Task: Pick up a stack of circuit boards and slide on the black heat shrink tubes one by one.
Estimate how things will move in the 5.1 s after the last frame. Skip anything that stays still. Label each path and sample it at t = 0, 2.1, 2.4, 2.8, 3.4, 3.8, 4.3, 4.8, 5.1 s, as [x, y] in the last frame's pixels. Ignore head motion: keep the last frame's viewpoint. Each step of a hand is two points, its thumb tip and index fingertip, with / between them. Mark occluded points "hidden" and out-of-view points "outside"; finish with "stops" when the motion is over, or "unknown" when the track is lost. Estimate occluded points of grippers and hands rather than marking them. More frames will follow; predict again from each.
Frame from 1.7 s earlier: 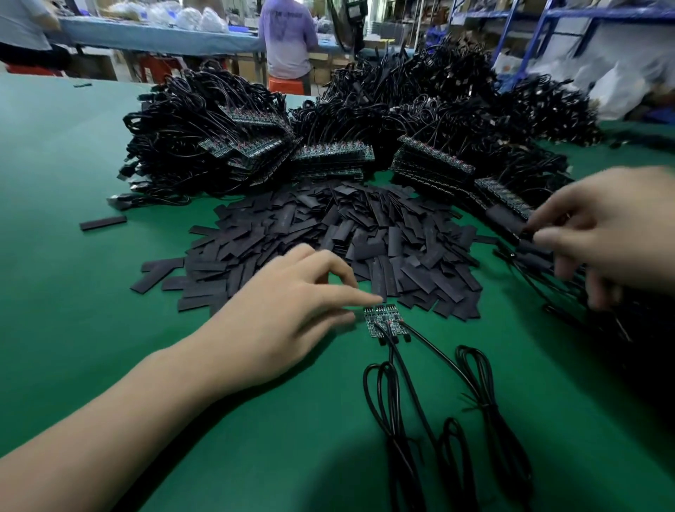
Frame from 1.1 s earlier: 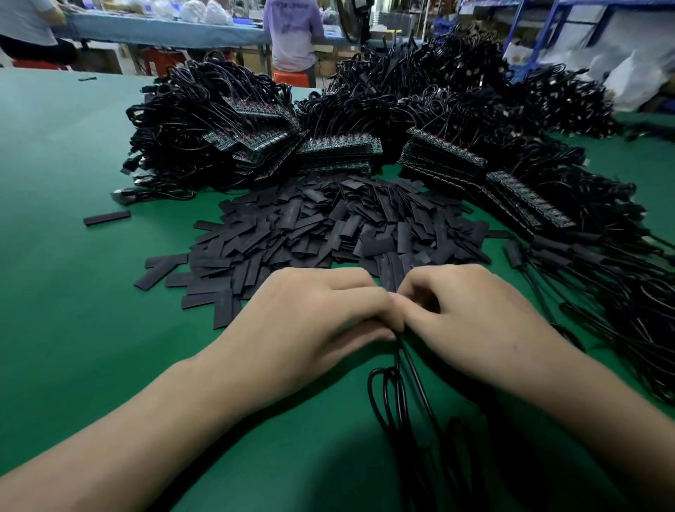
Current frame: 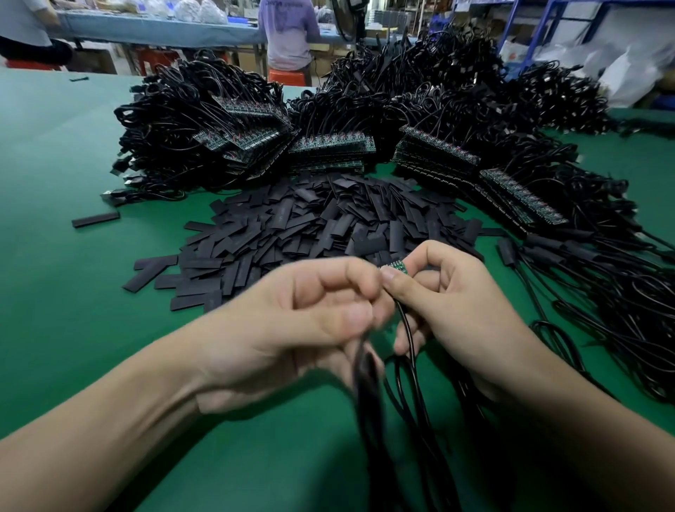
small circuit board with black cable: [398, 270] hidden [420, 209] [364, 270] [379, 269] [370, 275] [368, 283] [372, 301] [368, 303]
black heat shrink tube: hidden hidden hidden hidden [356, 301] [333, 274] [336, 279] [340, 299] [347, 301]
left hand: [382, 335]/[388, 308] [291, 246]/[291, 223] [298, 246]/[304, 227] [270, 236]/[288, 227] [375, 322]/[368, 285] [341, 287]/[337, 266] [341, 289]/[337, 276] [342, 310]/[350, 282] [354, 314]/[355, 284]

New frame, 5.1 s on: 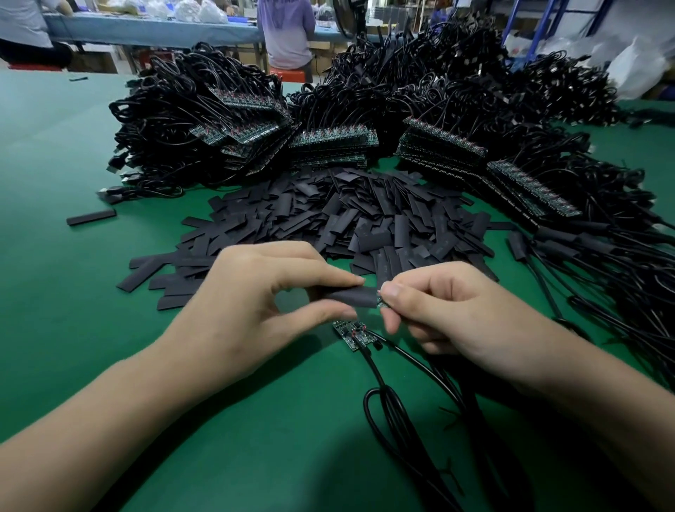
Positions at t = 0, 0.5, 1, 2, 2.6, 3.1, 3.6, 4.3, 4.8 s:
small circuit board with black cable: [374, 299] [369, 293] [368, 295] [370, 263] [408, 246] [519, 255] stops
small circuit board with black cable: [359, 333] [359, 333] [359, 333] [359, 333] [359, 333] [350, 326] [365, 314] [360, 286] [402, 262]
small circuit board with black cable: [347, 336] [347, 336] [347, 336] [347, 336] [347, 336] [337, 330] [349, 314] [347, 288] [305, 274]
black heat shrink tube: [352, 297] [344, 288] [349, 294] [366, 258] [404, 243] [519, 255] stops
left hand: [359, 311]/[360, 280] [364, 299]/[367, 280] [369, 303]/[371, 285] [381, 291]/[357, 234] [366, 277]/[365, 233] [391, 355]/[355, 311] [370, 330]/[368, 298] [354, 280]/[354, 289] [308, 242]/[309, 257]
right hand: [379, 285]/[390, 337] [377, 292]/[386, 318] [379, 298]/[382, 313] [391, 297]/[382, 296] [416, 273]/[424, 271] unknown

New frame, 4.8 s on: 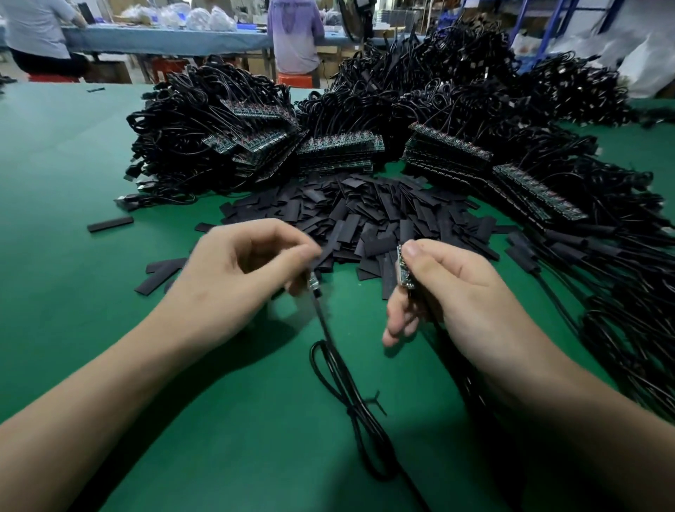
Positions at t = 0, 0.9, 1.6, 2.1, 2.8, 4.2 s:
small circuit board with black cable: [405, 268] [389, 275] [386, 280] [409, 280] [396, 277] [376, 313]
small circuit board with black cable: [312, 280] [319, 301] stops
black heat shrink tube: hidden hidden hidden [369, 289] [353, 277] [354, 309]
left hand: [315, 249]/[315, 263] [311, 270]/[305, 259] [290, 234]/[290, 239] [360, 290]/[358, 283] [356, 290]/[353, 265] [358, 321]/[365, 295]
right hand: [402, 245]/[405, 294] [392, 278]/[386, 305] [384, 284]/[386, 310] [384, 287]/[381, 307] [402, 278]/[394, 313] [370, 306]/[363, 329]

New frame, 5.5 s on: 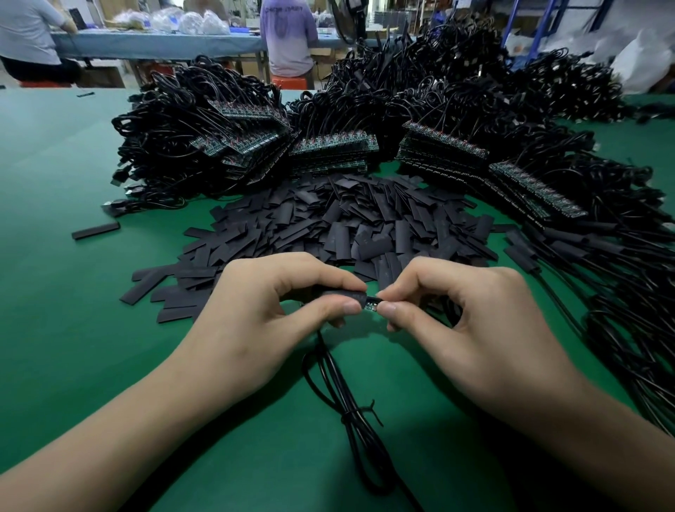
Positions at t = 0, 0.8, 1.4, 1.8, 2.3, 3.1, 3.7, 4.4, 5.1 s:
small circuit board with black cable: [367, 303] [358, 304] [353, 300] [349, 269] [347, 271] [473, 204] hidden hidden hidden
small circuit board with black cable: [310, 310] [310, 310] [310, 310] [310, 310] [310, 310] [310, 310] [314, 293] [394, 233] [389, 269]
black heat shrink tube: [343, 298] [345, 302] [343, 299] [344, 264] [343, 268] [469, 204] hidden hidden hidden
left hand: [356, 302]/[362, 285] [359, 313]/[369, 294] [357, 311]/[365, 290] [355, 283]/[334, 251] [369, 300]/[350, 239] [298, 281]/[329, 263] [318, 287]/[309, 282] [311, 260]/[305, 256] [360, 304]/[366, 285]
right hand: [380, 304]/[389, 312] [377, 315]/[385, 316] [380, 312]/[378, 309] [378, 304]/[374, 299] [374, 313]/[362, 309] [519, 213]/[485, 186] [360, 277]/[362, 290] [399, 257]/[395, 293] [386, 280]/[390, 325]

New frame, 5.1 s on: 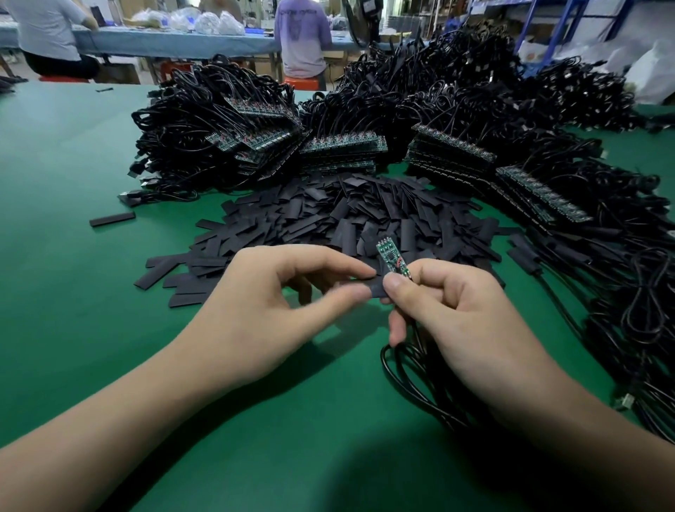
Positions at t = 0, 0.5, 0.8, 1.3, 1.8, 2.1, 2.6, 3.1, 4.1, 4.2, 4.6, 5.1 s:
small circuit board with black cable: [393, 259] [391, 259] [372, 276] [365, 303] [365, 309] [368, 316] [367, 306] [361, 304] [357, 314] [357, 309] [362, 276] [367, 270]
black heat shrink tube: [371, 286] [328, 258] [333, 268] [332, 290] [333, 300] [347, 309] [348, 297] [348, 300] [352, 312] [351, 307] [359, 274] [366, 269]
left hand: [365, 294]/[371, 277] [337, 270]/[340, 249] [340, 276]/[346, 257] [337, 301]/[344, 279] [339, 312]/[351, 288] [357, 320]/[370, 300] [359, 306]/[368, 289] [360, 308]/[370, 294] [361, 323]/[373, 308] [362, 320]/[374, 303] [379, 304]/[352, 238] [363, 300]/[358, 248]
right hand: [390, 274]/[393, 316] [407, 262]/[412, 315] [390, 278]/[411, 333] [380, 299]/[404, 352] [376, 302]/[403, 356] [372, 311]/[393, 363] [379, 312]/[381, 342] [376, 308]/[370, 335] [372, 318]/[369, 344] [374, 314]/[371, 339] [379, 300]/[363, 316] [373, 300]/[363, 316]

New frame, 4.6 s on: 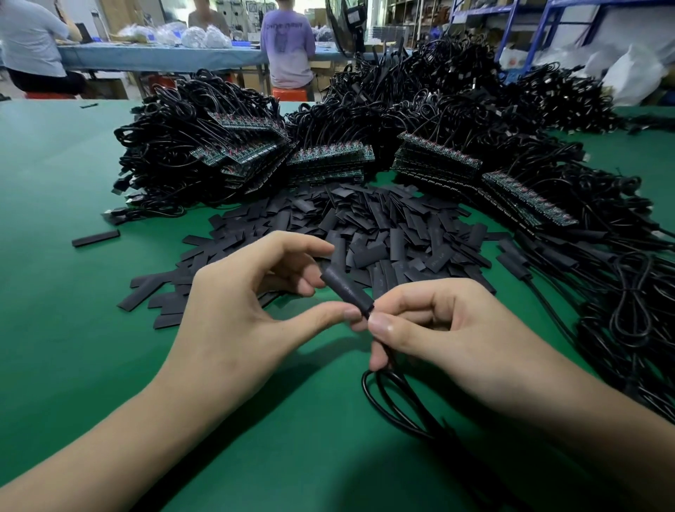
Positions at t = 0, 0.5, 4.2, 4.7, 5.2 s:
left hand: [367, 319]/[338, 251] [352, 314]/[345, 261] unknown

